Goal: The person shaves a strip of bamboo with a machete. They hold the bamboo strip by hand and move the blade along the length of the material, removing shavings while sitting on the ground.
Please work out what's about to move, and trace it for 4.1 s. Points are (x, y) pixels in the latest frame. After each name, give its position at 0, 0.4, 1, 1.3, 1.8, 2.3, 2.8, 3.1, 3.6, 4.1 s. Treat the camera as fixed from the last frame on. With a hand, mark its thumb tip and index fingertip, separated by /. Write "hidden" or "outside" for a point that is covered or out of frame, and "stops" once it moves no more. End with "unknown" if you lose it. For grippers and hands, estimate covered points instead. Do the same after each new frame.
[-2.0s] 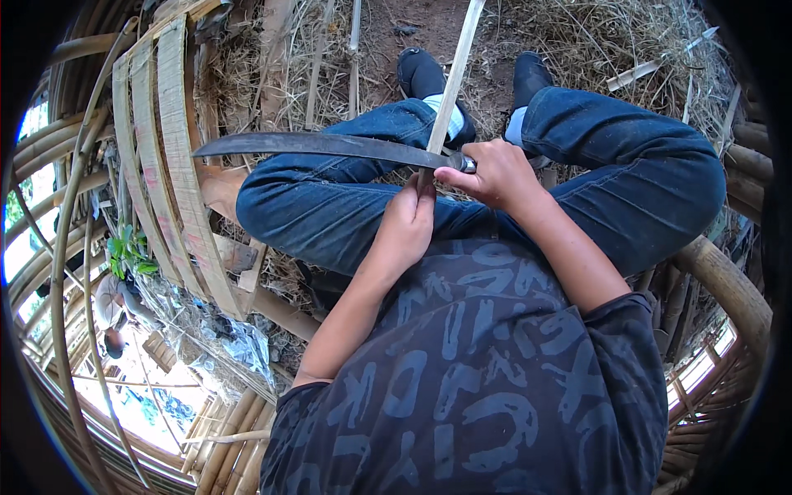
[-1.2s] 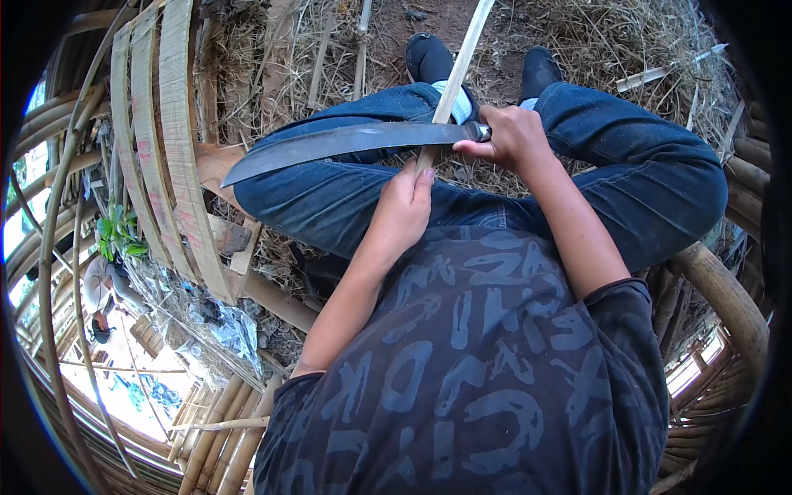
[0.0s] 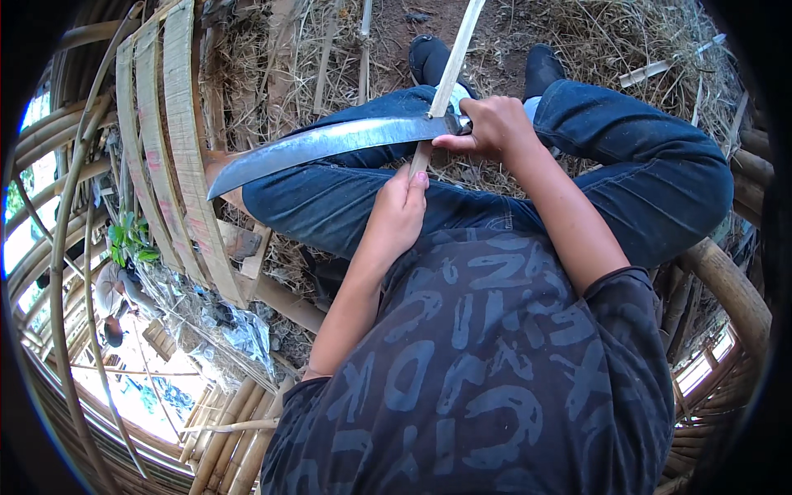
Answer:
machete: (359, 134) (543, 7) (357, 121) (498, 20) (358, 142) (376, 107) (371, 143) (373, 145) (556, 26) (376, 119)
left hand: (422, 170)/(424, 187) (404, 195)/(408, 212) (423, 162)/(423, 182) (419, 184)/(419, 201) (418, 170)/(422, 193) (427, 167)/(430, 188) (425, 173)/(422, 179) (424, 169)/(422, 176) (426, 176)/(424, 187) (423, 169)/(422, 179)
right hand: (433, 146)/(476, 120) (543, 42)/(547, 83) (443, 137)/(482, 129) (514, 59)/(538, 87) (436, 169)/(470, 162) (450, 157)/(477, 167) (441, 162)/(487, 150) (446, 152)/(487, 131) (536, 45)/(558, 78) (442, 136)/(485, 125)

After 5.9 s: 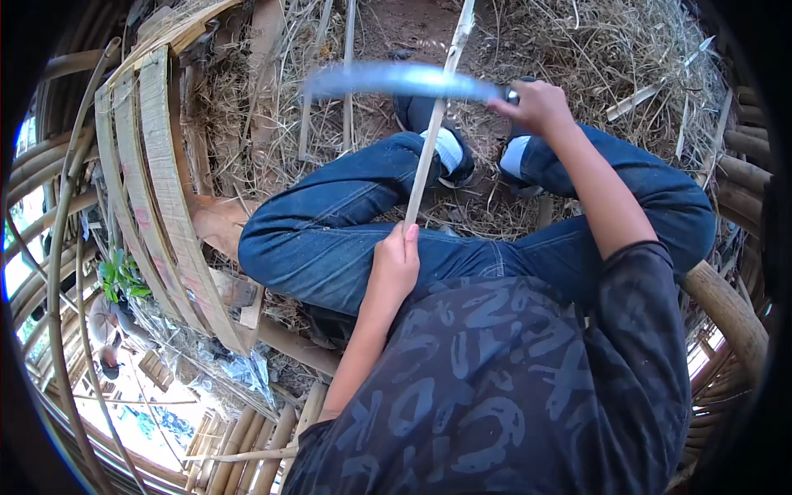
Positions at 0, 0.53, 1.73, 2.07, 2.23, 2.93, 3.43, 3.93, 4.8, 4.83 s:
machete: (427, 80) (467, 10) (463, 20) (408, 99) (441, 40) (389, 152) (379, 179) (387, 190) (386, 175) (388, 172)
long pale bamboo strip: (441, 105) (448, 83) (451, 81) (449, 78) (448, 84) (461, 101) (461, 97) (455, 108) (465, 97) (465, 96)
left hand: (415, 224)/(415, 235) (414, 222)/(413, 233) (418, 218)/(416, 228) (415, 224)/(413, 233) (417, 220)/(414, 229) (433, 231)/(421, 232) (430, 227)/(417, 221) (428, 220)/(417, 222) stops
right hand: (481, 108)/(515, 103) (500, 72)/(531, 82) (504, 68)/(536, 82) (476, 116)/(512, 109) (493, 78)/(527, 89) (457, 203)/(481, 206) (450, 210)/(486, 200) (457, 196)/(492, 171) (453, 187)/(489, 168) (455, 183)/(491, 164)

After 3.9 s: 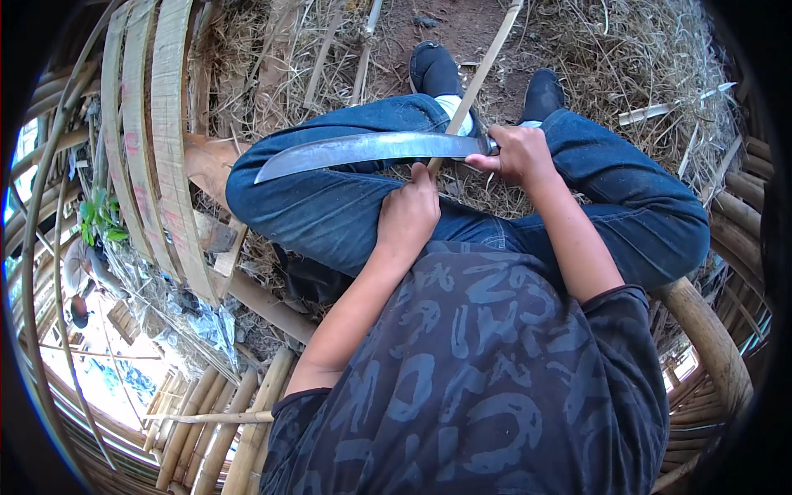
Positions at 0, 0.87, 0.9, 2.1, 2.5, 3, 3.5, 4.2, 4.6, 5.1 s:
machete: (394, 145) (396, 129) (399, 127) (410, 99) (484, 13) (493, 4) (396, 102) (500, 12) (515, 29) (512, 39)
long pale bamboo strip: (479, 77) (490, 68) (491, 67) (484, 66) (488, 66) (488, 62) (483, 54) (492, 57) (491, 69) (485, 65)
right hand: (465, 163)/(503, 147) (464, 151)/(501, 143) (467, 148)/(503, 139) (481, 125)/(514, 121) (526, 60)/(554, 81) (542, 59)/(565, 73) (466, 144)/(494, 134) (538, 70)/(545, 69) (536, 96)/(540, 97) (531, 123)/(534, 124)

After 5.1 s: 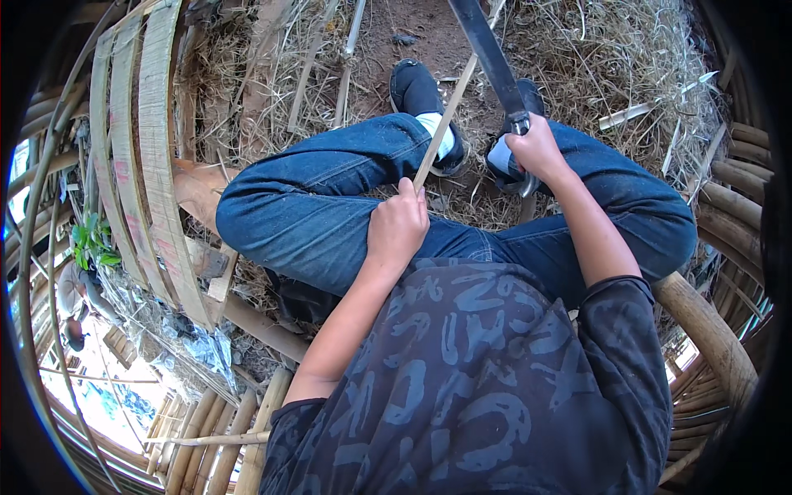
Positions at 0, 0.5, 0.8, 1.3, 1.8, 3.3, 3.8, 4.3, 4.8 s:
machete: (489, 53) (471, 54) (465, 62) (483, 57) (444, 70) (431, 51) (418, 99) (415, 115) (398, 94)
long pale bamboo strip: (463, 82) (460, 83) (460, 85) (455, 85) (462, 59) (452, 83) (461, 73) (464, 68) (462, 53)
right hand: (510, 136)/(514, 137) (522, 130)/(522, 128) (520, 126)/(518, 119) (512, 122)/(512, 121) (481, 136)/(497, 143) (486, 94)/(514, 95) (487, 103)/(513, 94) (479, 110)/(506, 95) (469, 110)/(495, 99)

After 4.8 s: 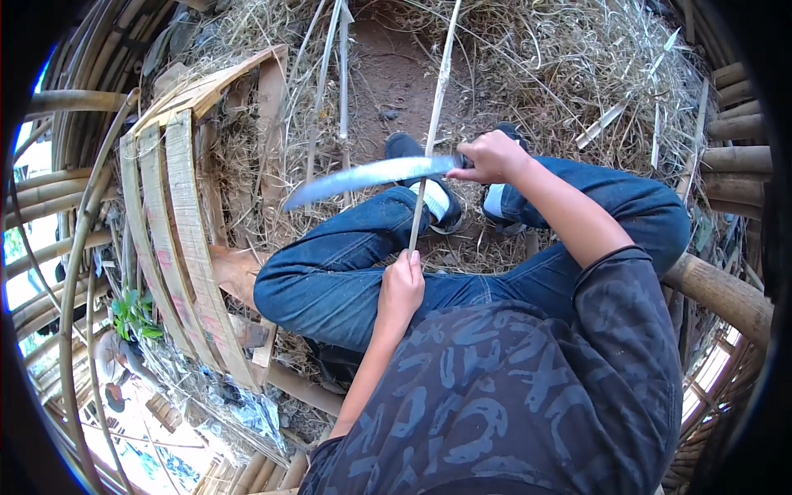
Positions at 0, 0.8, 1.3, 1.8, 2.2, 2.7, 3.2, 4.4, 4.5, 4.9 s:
machete: (390, 171) (434, 45) (487, 28) (582, 43) (519, 89) (435, 126) (511, 68) (441, 135) (446, 121) (466, 92)
long pale bamboo strip: (434, 121) (424, 93) (410, 105) (537, 125) (594, 61) (533, 78) (536, 81) (531, 90) (523, 91) (519, 92)
left hand: (415, 251)/(415, 263) (365, 260)/(354, 298) (329, 378)/(336, 403) (414, 335)/(407, 358) (490, 177)/(485, 204) (478, 173)/(476, 195) (481, 182)/(476, 202) (475, 186)/(475, 216) (474, 186)/(471, 214) (468, 189)/(461, 214)
right hand: (453, 171)/(476, 153) (486, 31)/(509, 15) (558, 54)/(586, 48) (675, 157)/(692, 146) (589, 155)/(608, 153) (509, 152)/(528, 147) (545, 129)/(551, 143) (508, 157)/(513, 147) (508, 152)/(514, 146) (514, 138)/(518, 142)

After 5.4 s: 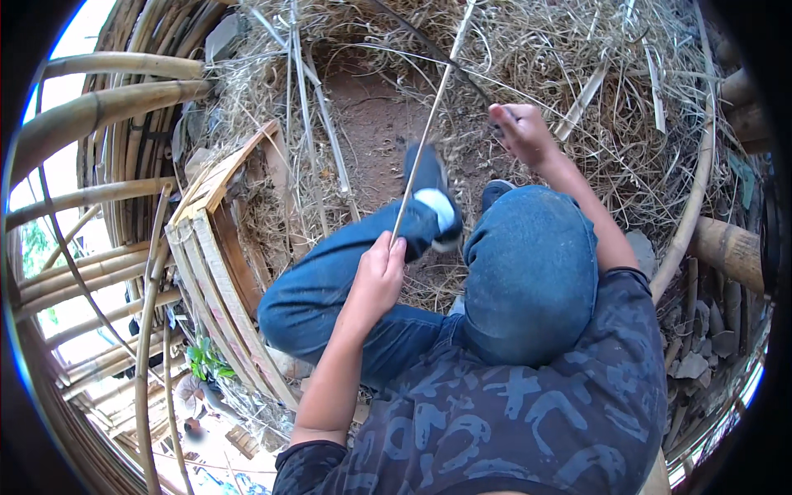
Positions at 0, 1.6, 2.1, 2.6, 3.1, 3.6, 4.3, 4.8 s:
machete: (452, 64) (464, 122) (510, 58) (393, 232) (390, 156) (499, 34) (394, 196) (381, 128)
long pale bamboo strip: (434, 109) (528, 177) (513, 165) (504, 162) (476, 158) (455, 159) (457, 149) (412, 169)
left hand: (402, 239)/(402, 258) (425, 340)/(417, 341) (425, 334)/(411, 338) (415, 326)/(417, 332) (411, 320)/(412, 338) (407, 325)/(413, 337) (398, 309)/(418, 337) (392, 302)/(406, 328)
right hand: (491, 109)/(502, 135) (565, 217)/(607, 213) (588, 179)/(617, 183) (477, 277)/(548, 250) (491, 230)/(551, 216) (557, 101)/(586, 112) (486, 217)/(540, 178) (479, 162)/(531, 139)

